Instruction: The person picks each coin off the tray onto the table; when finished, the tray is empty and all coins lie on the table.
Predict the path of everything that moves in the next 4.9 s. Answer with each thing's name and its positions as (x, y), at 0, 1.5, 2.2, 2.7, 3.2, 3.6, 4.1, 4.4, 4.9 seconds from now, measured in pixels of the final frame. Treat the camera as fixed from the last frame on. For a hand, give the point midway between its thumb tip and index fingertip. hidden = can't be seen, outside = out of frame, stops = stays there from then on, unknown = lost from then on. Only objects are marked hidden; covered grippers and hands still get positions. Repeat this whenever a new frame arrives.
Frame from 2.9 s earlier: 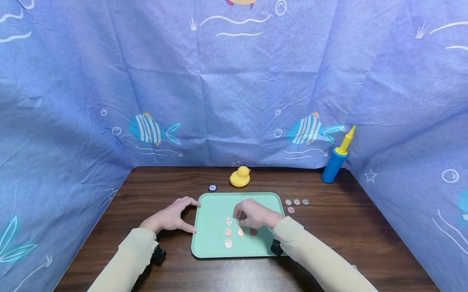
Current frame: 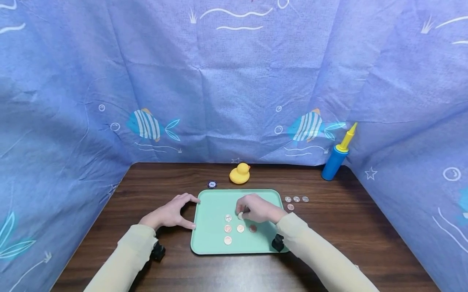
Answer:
silver coin: (241, 216) (280, 203) (297, 204) stops
right hand: (240, 217) (280, 205) (297, 206) (299, 210) (300, 211) (300, 211) (300, 210) (299, 204) (278, 203)

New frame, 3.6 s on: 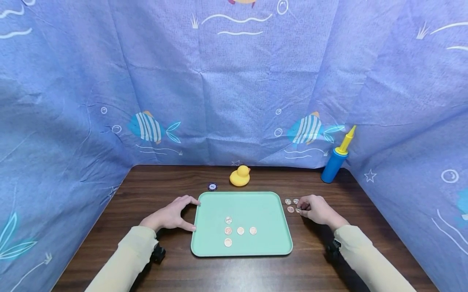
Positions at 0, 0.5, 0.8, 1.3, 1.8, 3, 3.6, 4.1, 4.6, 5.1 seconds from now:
right hand: (300, 213) (300, 212) (299, 206) (278, 205) (250, 210) (225, 222) stops

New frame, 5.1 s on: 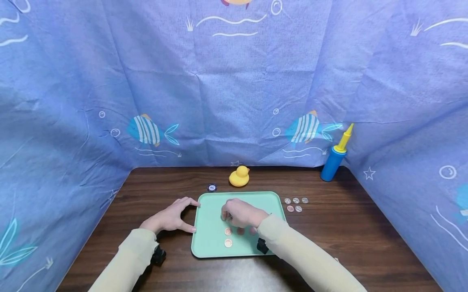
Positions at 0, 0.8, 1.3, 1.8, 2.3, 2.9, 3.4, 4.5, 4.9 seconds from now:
silver coin: (227, 221) (229, 220) (228, 220) (228, 220) (230, 220) (241, 214) (266, 205) (298, 206) (308, 209)
right hand: (226, 222) (229, 223) (229, 223) (229, 225) (229, 223) (242, 216) (265, 206) (298, 208) (308, 211)

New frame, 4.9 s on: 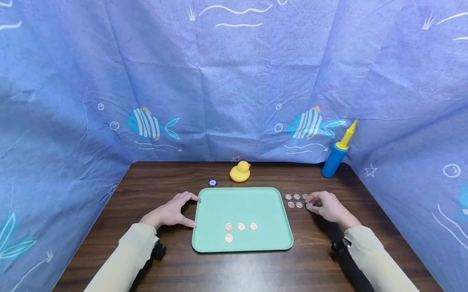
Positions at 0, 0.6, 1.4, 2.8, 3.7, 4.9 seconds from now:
right hand: (309, 208) (311, 209) (309, 207) (279, 206) (252, 229) (253, 227)

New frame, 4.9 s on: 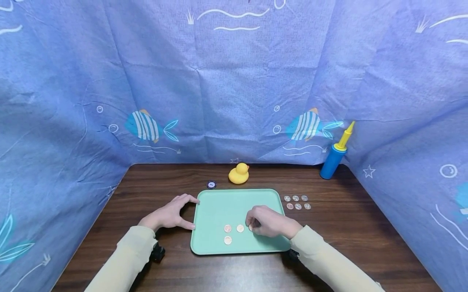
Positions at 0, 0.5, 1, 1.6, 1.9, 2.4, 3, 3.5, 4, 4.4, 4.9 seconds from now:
copper coin: (252, 228) (254, 226) (269, 215) (294, 210) (296, 216) (294, 218) (293, 219) (293, 216) stops
right hand: (252, 229) (255, 229) (269, 217) (295, 212) (296, 217) (294, 220) (294, 220) (294, 217) (294, 216) (295, 208) (281, 203)

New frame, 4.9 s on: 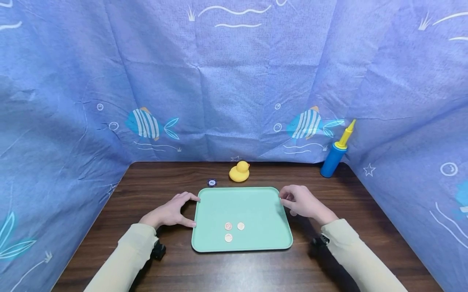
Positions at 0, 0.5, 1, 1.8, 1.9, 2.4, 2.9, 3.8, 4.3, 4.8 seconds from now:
copper coin: (241, 226) (241, 226) (240, 226) (239, 227) (239, 227) (240, 226) (248, 223) (278, 207) (295, 207) (303, 213)
right hand: (281, 201) (250, 218) (236, 228) (237, 230) (237, 230) (240, 229) (248, 225) (278, 209) (296, 211) (303, 215)

